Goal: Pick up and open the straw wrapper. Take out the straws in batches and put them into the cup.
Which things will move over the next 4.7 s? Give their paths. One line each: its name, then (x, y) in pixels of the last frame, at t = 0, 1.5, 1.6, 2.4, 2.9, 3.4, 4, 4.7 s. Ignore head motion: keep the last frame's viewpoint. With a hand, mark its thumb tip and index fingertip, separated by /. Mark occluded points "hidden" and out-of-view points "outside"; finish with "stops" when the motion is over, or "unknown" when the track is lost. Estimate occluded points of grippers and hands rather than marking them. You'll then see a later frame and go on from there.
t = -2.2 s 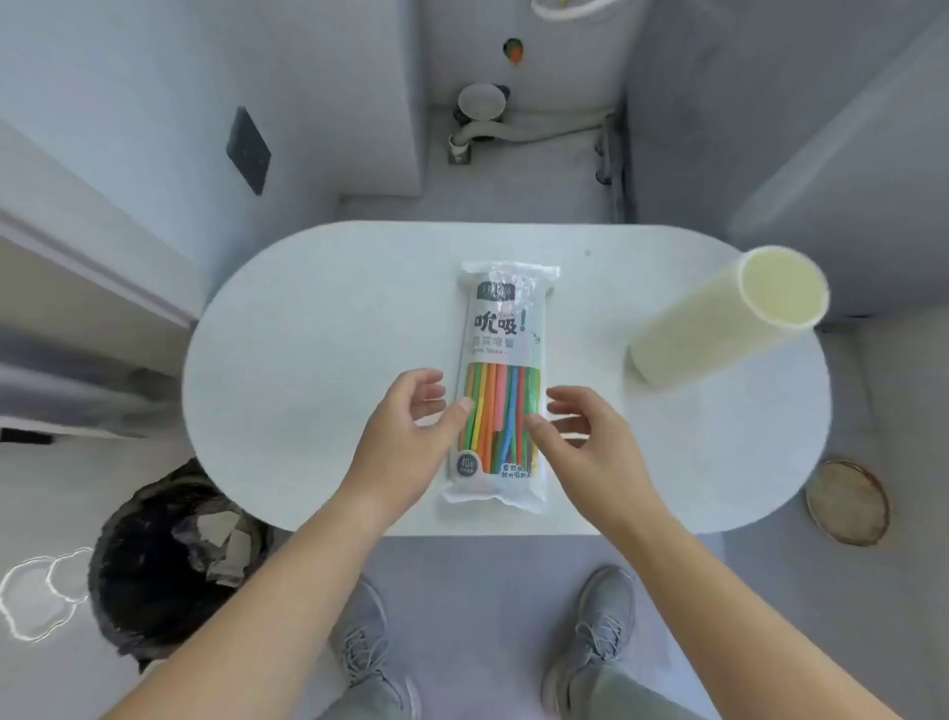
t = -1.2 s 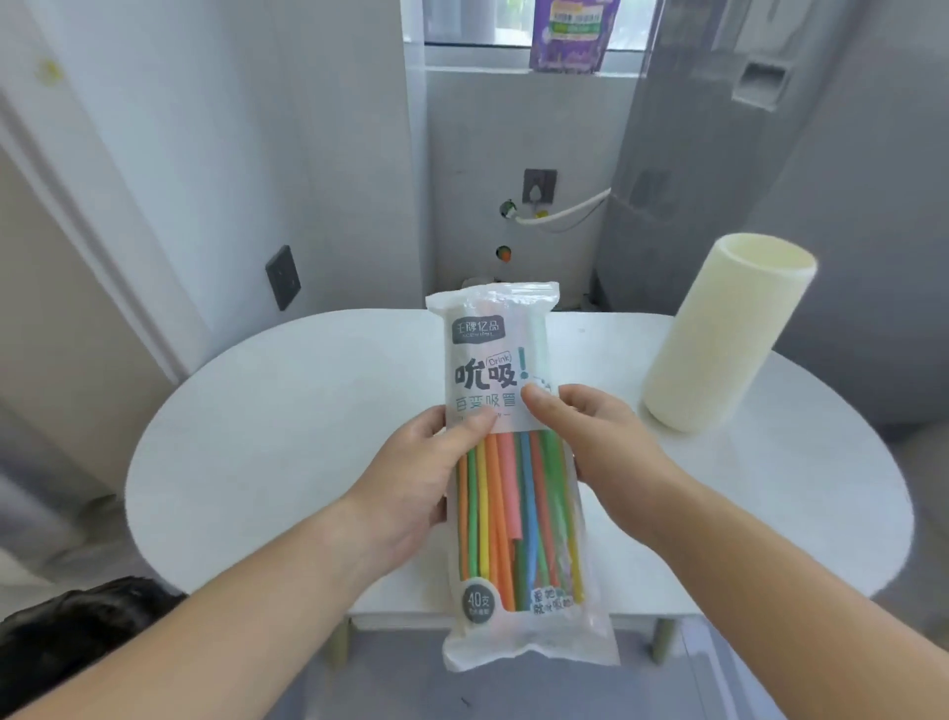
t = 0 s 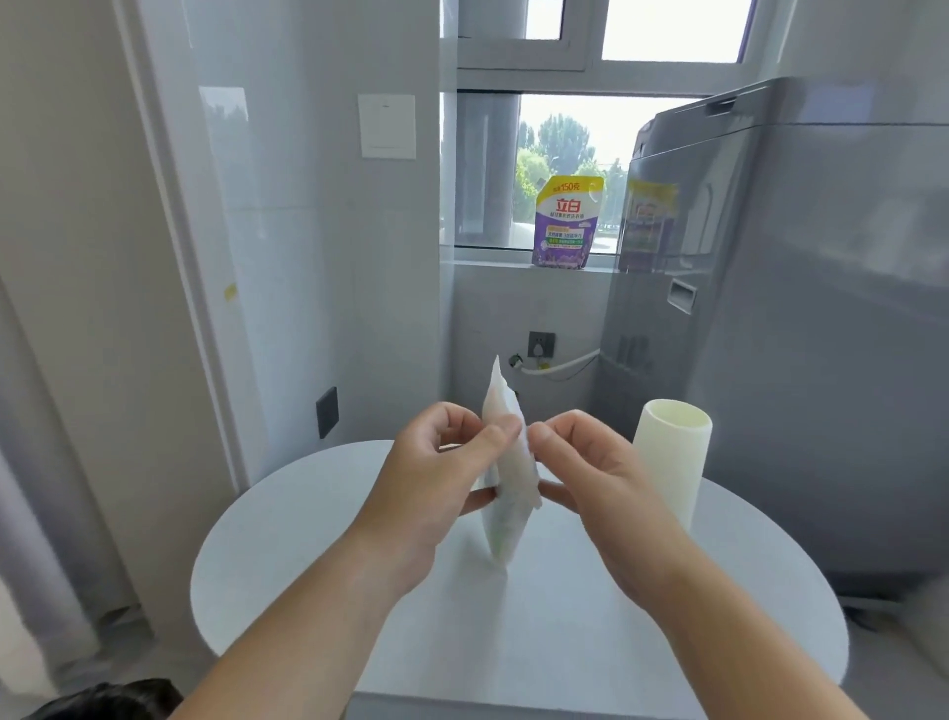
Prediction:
plastic straw packet: (509, 468) (512, 492) (511, 494) (535, 498) (433, 491) (438, 418) (415, 441) (386, 473)
left hand: (512, 418)/(486, 448) (507, 488)/(529, 500) (505, 489)/(526, 503) (500, 483)/(499, 498) (447, 453)/(484, 460) (526, 468)/(499, 421) (506, 458)/(492, 440) (473, 462)/(459, 454)
right hand: (530, 431)/(524, 458) (519, 494)/(511, 507) (518, 495)/(514, 514) (571, 455)/(553, 445) (566, 493)/(538, 488) (570, 508)/(519, 505) (579, 486)/(555, 506) (570, 493)/(570, 496)

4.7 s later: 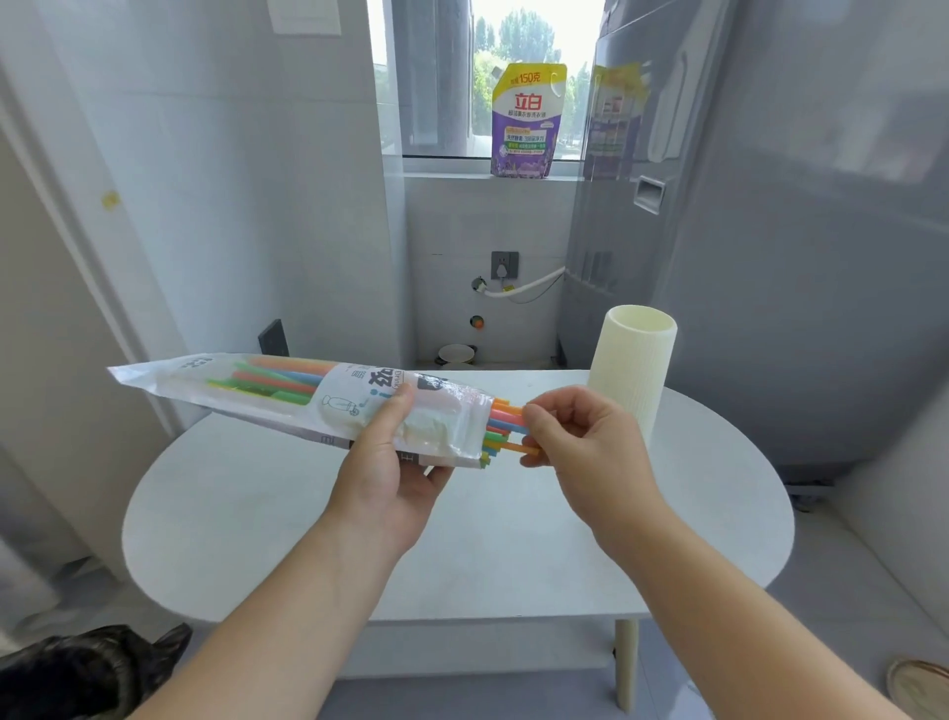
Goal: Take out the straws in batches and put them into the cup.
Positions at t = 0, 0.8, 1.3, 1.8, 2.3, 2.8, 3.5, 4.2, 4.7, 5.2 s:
plastic straw packet: (319, 401) (294, 407) (275, 413) (291, 420) (286, 420) (315, 418) (356, 420) (345, 401) (336, 393) (330, 408)
bunch of orange, pink and blue straws: (393, 404) (444, 403) (454, 396) (496, 389) (572, 368) (756, 271) (736, 261) (647, 322) stops
bunch of orange, red and green straws: hidden hidden hidden hidden hidden hidden hidden hidden (419, 390) (468, 403)
left hand: (416, 382)/(404, 375) (400, 377)/(387, 373) (378, 371)/(370, 367) (387, 378)/(383, 379) (380, 378)/(374, 377) (406, 375)/(405, 372) (447, 393)/(433, 383) (441, 379)/(429, 370) (443, 378)/(432, 368) (433, 383)/(421, 376)
right hand: (525, 407)/(524, 411) (537, 407)/(537, 401) (526, 406)/(515, 405) (527, 365)/(503, 375) (586, 335)/(573, 353) (756, 239)/(747, 257) (727, 235)/(725, 263) (646, 322)/(636, 352) (551, 404)/(542, 410) (572, 391)/(566, 400)

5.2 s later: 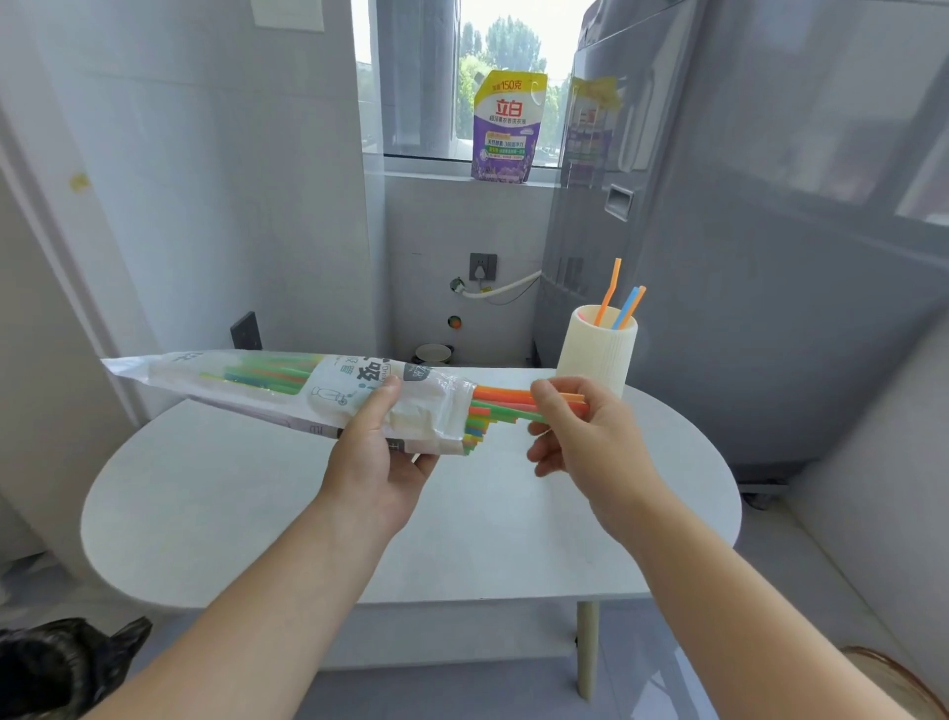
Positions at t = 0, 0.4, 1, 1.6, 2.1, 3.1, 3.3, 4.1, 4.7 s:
plastic straw packet: (301, 393) (281, 396) (301, 406) (279, 414) (327, 416) (322, 412) (317, 412) (335, 383) (324, 405)
bunch of orange, red and green straws: (437, 392) (441, 386) (505, 379) (672, 339) (798, 266) (609, 313) stops
bunch of mostly green and orange straws: hidden hidden hidden hidden hidden hidden hidden (393, 392) (420, 404)
left hand: (404, 372)/(393, 366) (388, 367)/(380, 362) (397, 374)/(390, 374) (373, 378)/(372, 377) (419, 390)/(414, 384) (418, 393)/(411, 385) (413, 390)/(404, 381) (432, 381)/(423, 371) (425, 389)/(416, 381)
right hand: (536, 382)/(530, 391) (579, 364)/(562, 388) (546, 348)/(521, 367) (704, 303)/(671, 324) (809, 224)/(774, 254) (626, 259)/(645, 269) (639, 256)/(672, 257) (515, 391)/(508, 412) (535, 389)/(532, 404)

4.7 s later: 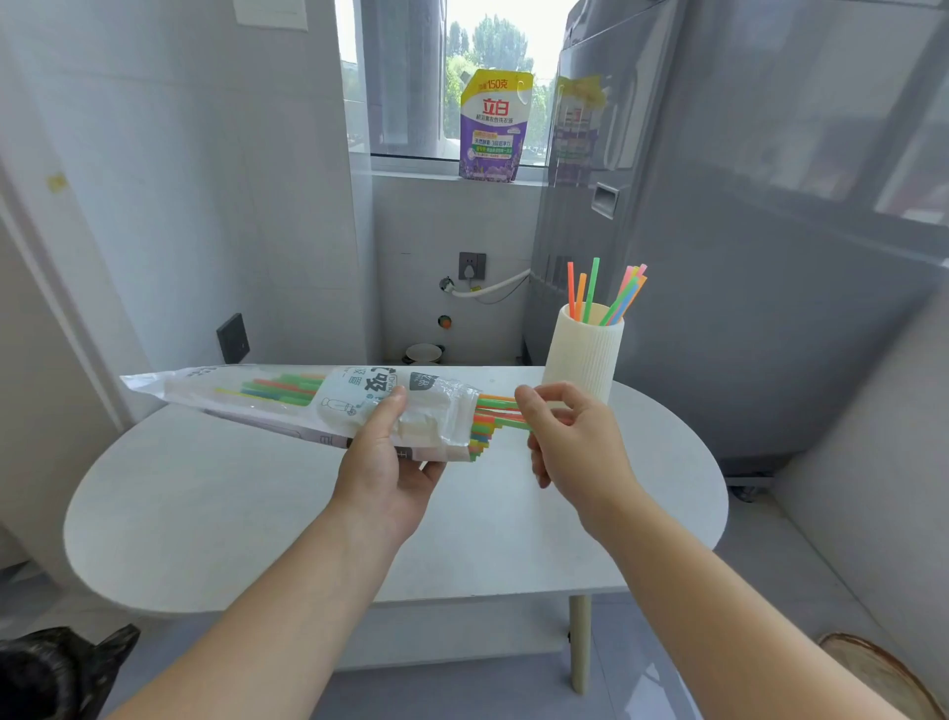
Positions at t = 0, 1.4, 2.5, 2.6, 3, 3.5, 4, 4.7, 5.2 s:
plastic straw packet: (311, 405) (311, 411) (304, 420) (307, 419) (339, 421) (344, 422) (341, 422) (337, 421) (332, 418)
bunch of mostly green and orange straws: (408, 402) (489, 394) (688, 305) (700, 303) (789, 241) (788, 206) (700, 211) (602, 304) (601, 312)
left hand: (413, 388)/(404, 380) (405, 390)/(396, 385) (387, 385)/(391, 386) (392, 386)/(394, 386) (425, 401)/(423, 398) (433, 404)/(431, 402) (428, 404)/(429, 400) (425, 406)/(426, 403) (421, 400)/(419, 394)
right hand: (522, 385)/(520, 401) (522, 365)/(512, 376) (717, 259)/(693, 284) (728, 255)/(703, 279) (805, 185)/(782, 214) (794, 150)/(780, 199) (696, 170)/(696, 207) (587, 251)/(624, 255) (599, 243)/(607, 222)

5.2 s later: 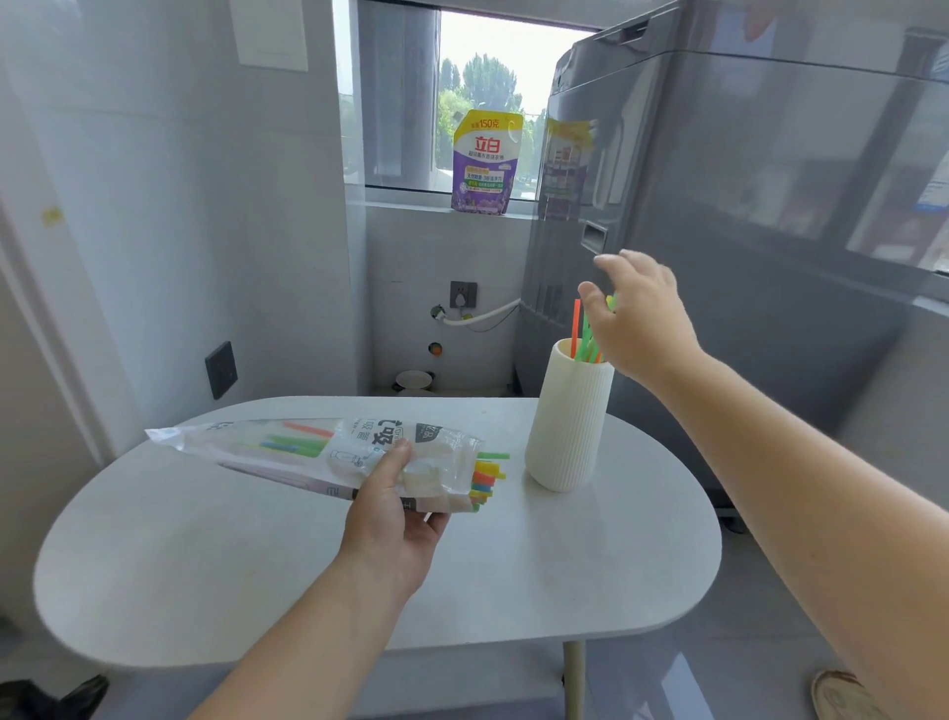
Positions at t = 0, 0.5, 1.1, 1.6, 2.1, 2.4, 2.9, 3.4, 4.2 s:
plastic straw packet: (323, 457) (321, 420) (316, 423) (308, 438) (303, 443) (279, 440) (292, 447) (304, 453) (277, 462)
bunch of yellow, green, red and blue straws: hidden (370, 434) (368, 433) (405, 452) (420, 454) (418, 444) (433, 441) (500, 425) (568, 395)
left hand: (414, 439)/(411, 432) (421, 424)/(415, 414) (419, 421)/(408, 411) (414, 426)/(404, 420) (408, 428)/(397, 421) (388, 417)/(379, 410) (395, 422)/(388, 416) (403, 428)/(403, 425) (371, 428)/(363, 426)
right hand: (590, 286)/(597, 265) (502, 440)/(492, 458) (497, 458)/(497, 466) (507, 455)/(508, 457) (531, 439)/(533, 451) (541, 439)/(524, 449) (488, 410)/(479, 429) (543, 388)/(541, 406) (600, 358)/(590, 378)

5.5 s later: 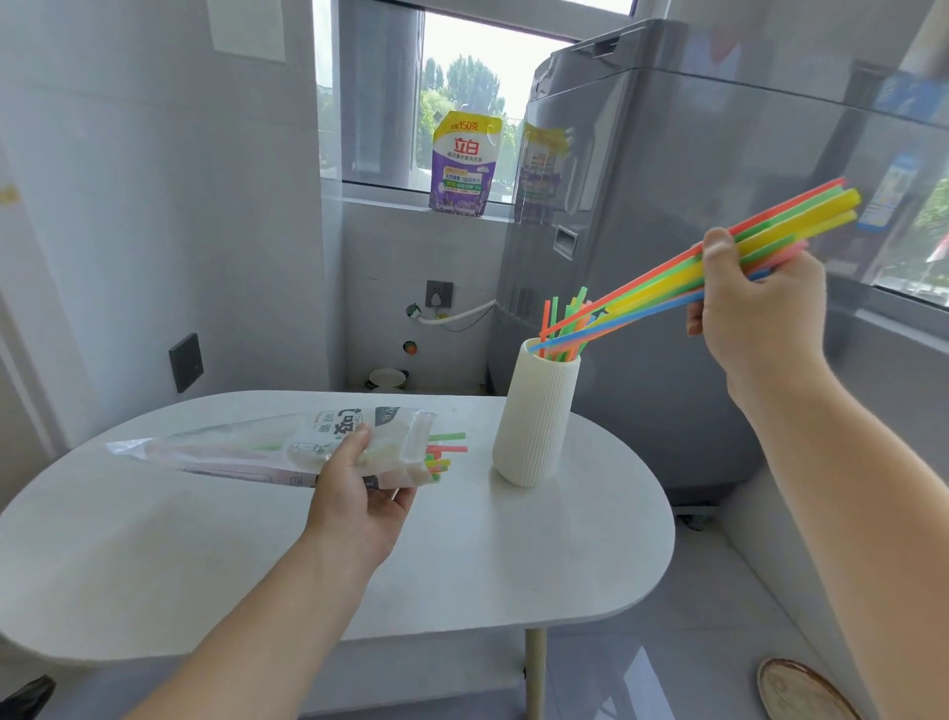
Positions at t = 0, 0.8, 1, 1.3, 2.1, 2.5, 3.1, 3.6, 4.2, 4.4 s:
bunch of yellow, green, red and blue straws: (694, 272) (645, 271) (641, 276) (639, 276) (622, 270) (635, 276) (606, 280) (564, 319) (553, 343) (552, 351)
right hand: (724, 217)/(708, 253) (657, 225)/(656, 260) (654, 226)/(650, 260) (650, 227)/(648, 260) (619, 234)/(624, 255) (645, 236)/(646, 272) (605, 248)/(613, 272) (551, 287)/(569, 310) (548, 286)/(568, 228) (553, 304)/(550, 299)

